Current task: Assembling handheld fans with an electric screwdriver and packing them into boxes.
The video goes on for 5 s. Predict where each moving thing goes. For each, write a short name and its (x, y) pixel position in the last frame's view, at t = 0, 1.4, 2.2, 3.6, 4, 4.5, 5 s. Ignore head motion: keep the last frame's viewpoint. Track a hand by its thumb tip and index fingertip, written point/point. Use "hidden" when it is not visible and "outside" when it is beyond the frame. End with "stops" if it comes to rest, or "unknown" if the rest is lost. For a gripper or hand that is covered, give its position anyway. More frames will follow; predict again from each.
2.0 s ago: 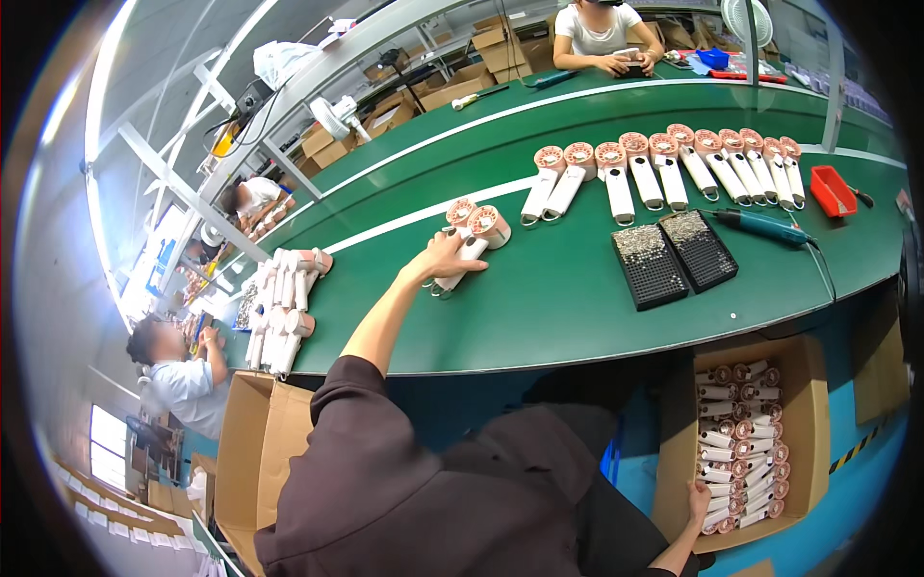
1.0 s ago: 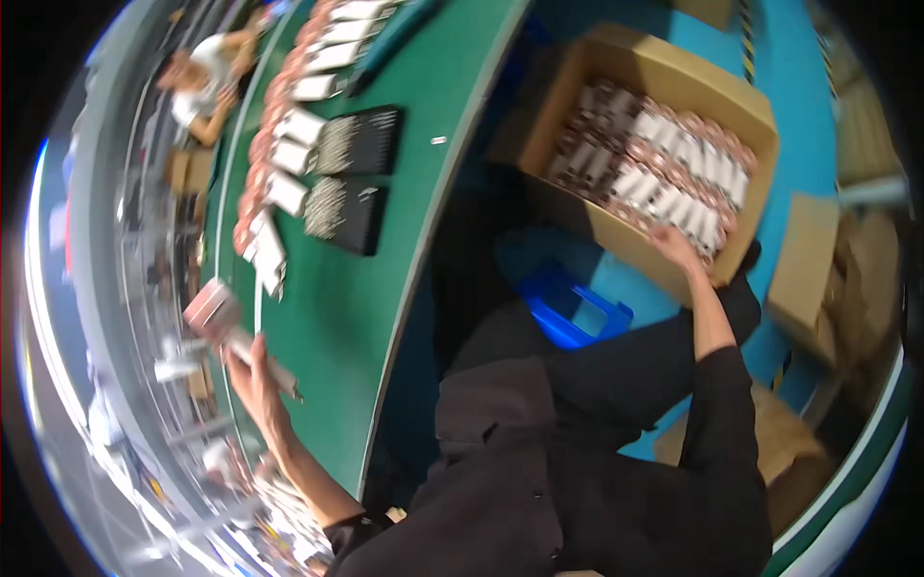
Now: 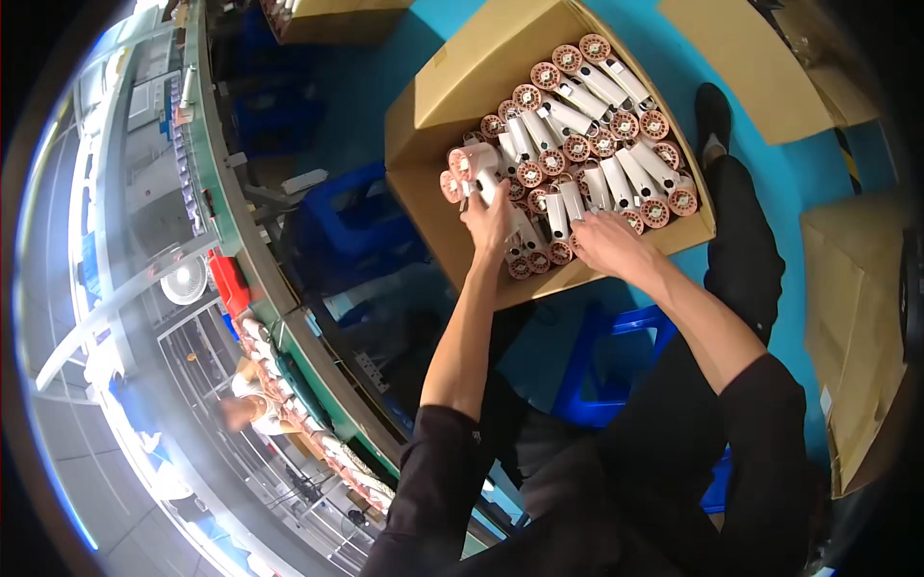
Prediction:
pair of pink and white handheld fans: (478, 180) hidden hidden (512, 136) stops
pair of pink and white handheld fans: (387, 505) (387, 505) (387, 505) (352, 544) (498, 292) (493, 206) (452, 171)
left hand: (500, 186)/(484, 192) (635, 311)/(630, 303) (431, 528)/(423, 528) (380, 545)/(373, 533) (537, 316)/(514, 306) (504, 204)/(494, 218) (492, 174)/(460, 170)
right hand: (581, 245)/(582, 238) (604, 227)/(605, 208) (623, 219)/(627, 213) (608, 266)/(609, 252) (585, 262)/(583, 245) (609, 242)/(607, 217) (592, 250)/(586, 219)

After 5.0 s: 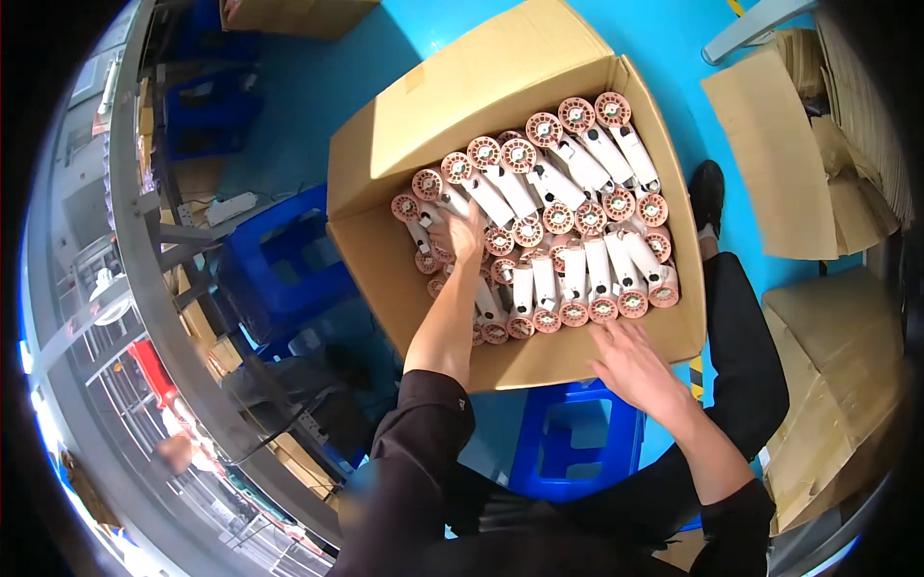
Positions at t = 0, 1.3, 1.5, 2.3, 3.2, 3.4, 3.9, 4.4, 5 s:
pink and white handheld fan: (332, 530) (332, 530) (332, 530) (338, 516) (370, 559) (373, 557) (369, 559) (378, 566) (378, 566)
pink and white handheld fan: (314, 513) (314, 513) (314, 513) (315, 498) (373, 550) (377, 546) (377, 550) outside (492, 378)
left hand: (486, 215)/(452, 204) (572, 511)/(567, 493) (412, 564)/(408, 557) (321, 485)/(299, 477) (380, 549)/(369, 543) (386, 544)/(378, 540) (388, 550)/(377, 547) outside/(387, 576) (520, 384)/(508, 381)
right hand: (604, 361)/(606, 329) (608, 319)/(612, 302) (608, 322)/(612, 305) (603, 327)/(609, 314) (604, 341)/(616, 323) (612, 330)/(620, 309) (612, 335)/(620, 319) (609, 348)/(612, 319) (603, 353)/(603, 327)

